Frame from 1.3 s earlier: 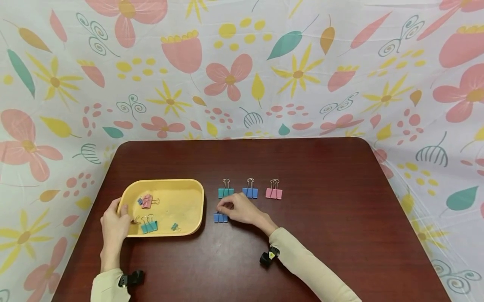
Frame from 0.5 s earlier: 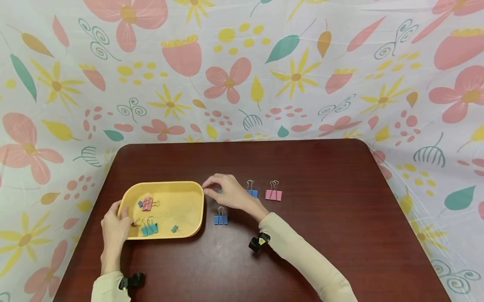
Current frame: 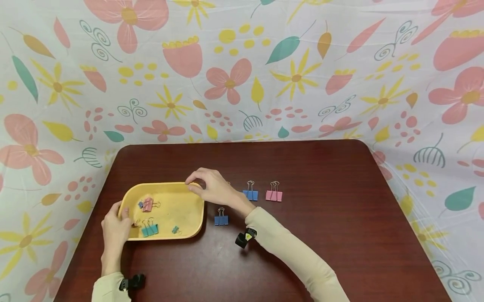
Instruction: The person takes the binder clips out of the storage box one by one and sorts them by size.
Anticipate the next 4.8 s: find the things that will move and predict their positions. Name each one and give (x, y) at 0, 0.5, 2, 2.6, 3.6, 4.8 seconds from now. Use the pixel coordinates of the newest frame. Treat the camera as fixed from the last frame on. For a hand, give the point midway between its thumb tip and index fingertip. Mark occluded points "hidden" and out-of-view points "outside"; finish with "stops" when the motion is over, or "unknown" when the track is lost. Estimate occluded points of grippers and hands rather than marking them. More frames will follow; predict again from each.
medium teal binder clip: (150, 230) (150, 230) (148, 233) (155, 232) (166, 227) (199, 214)
right hand: (195, 187) (178, 185) (152, 234) (158, 227) (170, 218) (204, 203)

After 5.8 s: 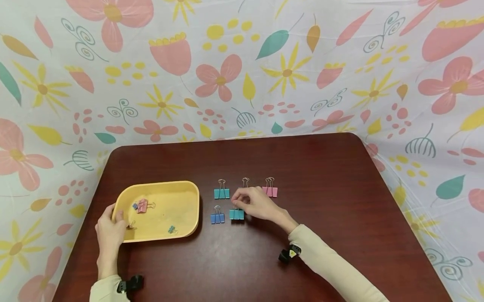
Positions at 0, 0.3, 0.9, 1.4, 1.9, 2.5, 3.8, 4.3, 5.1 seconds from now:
medium pink binder clip: (142, 206) (142, 206) (142, 206) (142, 206) (142, 206) (142, 206) (143, 205) (145, 204) (160, 209)
right hand: (241, 204) (246, 205) (247, 202) (231, 187) (203, 180) (170, 182) (149, 211) (153, 205) (165, 201)

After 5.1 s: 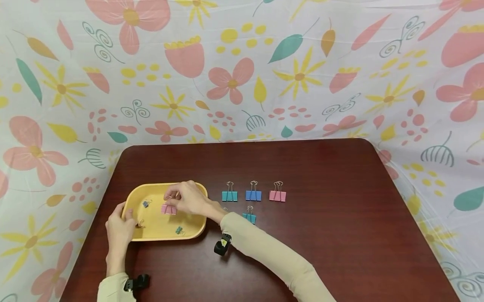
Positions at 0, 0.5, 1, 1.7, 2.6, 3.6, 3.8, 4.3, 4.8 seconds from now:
medium pink binder clip: (169, 209) (180, 211) (204, 206) (245, 203) (277, 219) stops
right hand: (174, 201) (186, 202) (210, 195) (250, 192) (281, 210) (255, 193) (241, 190) (204, 194) (182, 210)

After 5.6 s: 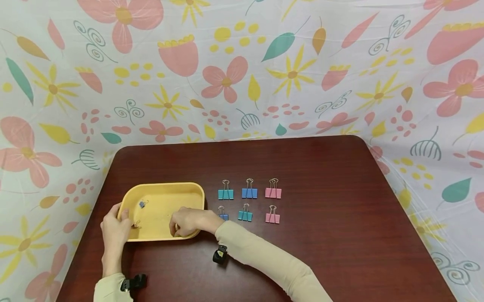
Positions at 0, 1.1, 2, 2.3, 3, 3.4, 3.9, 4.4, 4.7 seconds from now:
small teal binder clip: (175, 230) (184, 223) (212, 228) (218, 236) (221, 239) stops
right hand: (184, 236) (191, 220) (219, 224) (225, 230) (228, 236) (229, 236) (215, 212) (180, 201) (164, 199)

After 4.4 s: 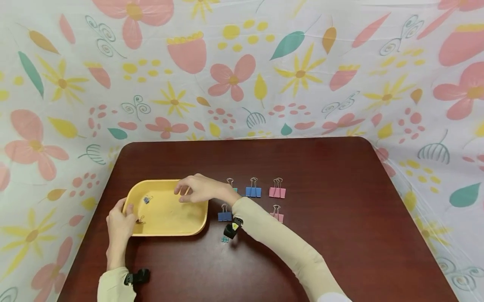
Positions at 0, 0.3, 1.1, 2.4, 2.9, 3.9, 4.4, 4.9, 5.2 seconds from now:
small blue binder clip: (147, 200) (147, 200) hidden (159, 210) (176, 210) (210, 206) (233, 206) (250, 221) (249, 235)
right hand: (185, 199) (169, 196) (147, 214) (164, 211) (181, 208) (217, 201) (239, 202) (256, 216) (254, 230)

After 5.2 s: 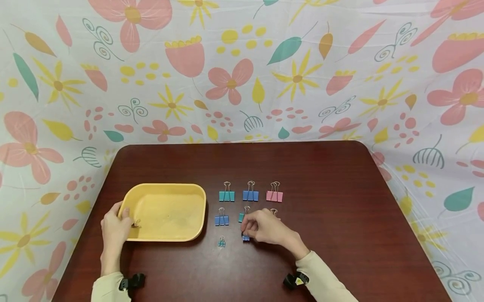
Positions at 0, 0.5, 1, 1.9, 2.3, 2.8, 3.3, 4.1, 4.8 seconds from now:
small pink binder clip: (134, 225) (134, 225) (134, 225) (134, 225) (134, 225) (134, 225) (134, 227) (139, 229) (154, 217)
right hand: (252, 234) (251, 234) (238, 220) (186, 209) (167, 214) (152, 225) (146, 236) (150, 236) (163, 219)

